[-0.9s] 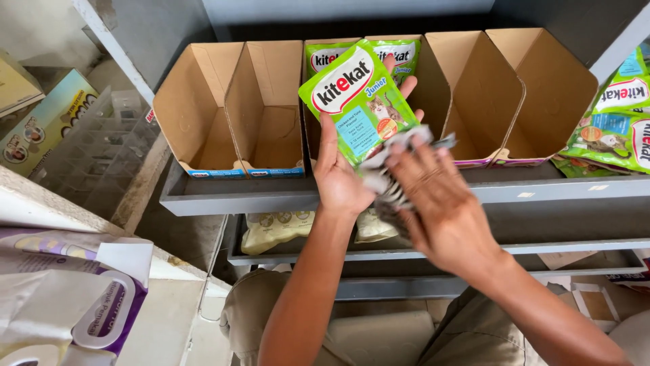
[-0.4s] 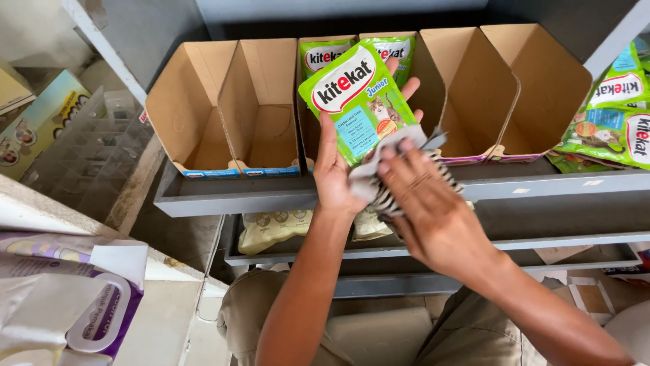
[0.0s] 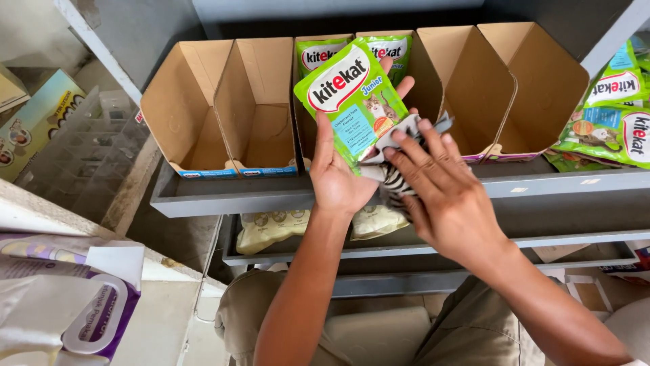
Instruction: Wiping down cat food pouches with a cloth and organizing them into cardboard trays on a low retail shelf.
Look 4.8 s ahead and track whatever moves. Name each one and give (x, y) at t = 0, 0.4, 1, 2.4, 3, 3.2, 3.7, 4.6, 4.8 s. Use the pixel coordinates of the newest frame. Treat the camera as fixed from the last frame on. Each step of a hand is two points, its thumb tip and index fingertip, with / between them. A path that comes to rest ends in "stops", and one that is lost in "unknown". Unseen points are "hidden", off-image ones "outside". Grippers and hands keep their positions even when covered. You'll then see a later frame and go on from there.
green Kitekat cat food pouch: (353, 106) (353, 105) (358, 103) (363, 106) (358, 108) (403, 115) (398, 90) (385, 102) (422, 102)
grey and black striped cloth: (404, 167) (402, 158) (402, 168) (397, 187) (437, 154) (399, 172) (395, 137) (404, 137) (445, 148)
left hand: (323, 109)/(359, 62) (322, 110)/(361, 62) (326, 108)/(364, 60) (331, 111)/(368, 65) (331, 114)/(369, 66) (329, 116)/(430, 95) (321, 131)/(395, 125) (342, 130)/(415, 110) (408, 131)/(384, 66)
right hand: (404, 195)/(392, 149) (403, 201)/(395, 142) (396, 207)/(385, 154) (397, 218)/(377, 171) (444, 180)/(439, 126) (389, 192)/(369, 161) (378, 160)/(383, 105) (365, 173)/(399, 79) (423, 144)/(429, 130)

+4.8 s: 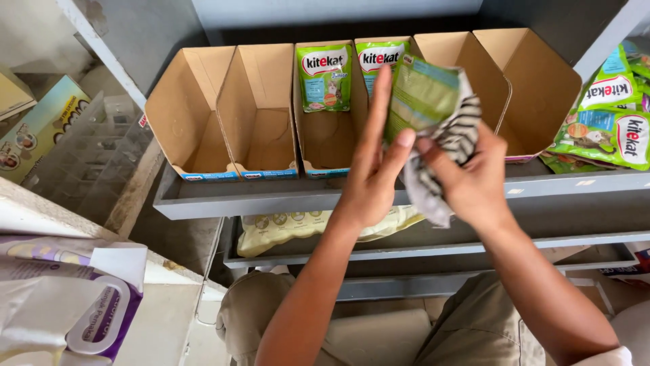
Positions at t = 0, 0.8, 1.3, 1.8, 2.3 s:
green Kitekat cat food pouch: (422, 106) (402, 106) (396, 98) (382, 101) (369, 104)
grey and black striped cloth: (446, 150) (383, 158) (384, 147) (393, 140) (402, 141)
left hand: (410, 134)/(386, 71) (323, 131)/(397, 103) (316, 139)/(365, 130) (323, 140)/(389, 116) (321, 139)/(392, 118)
right hand: (424, 147)/(430, 133) (374, 190)/(366, 138) (365, 186)/(362, 141) (385, 153)/(400, 94) (394, 146)/(402, 92)

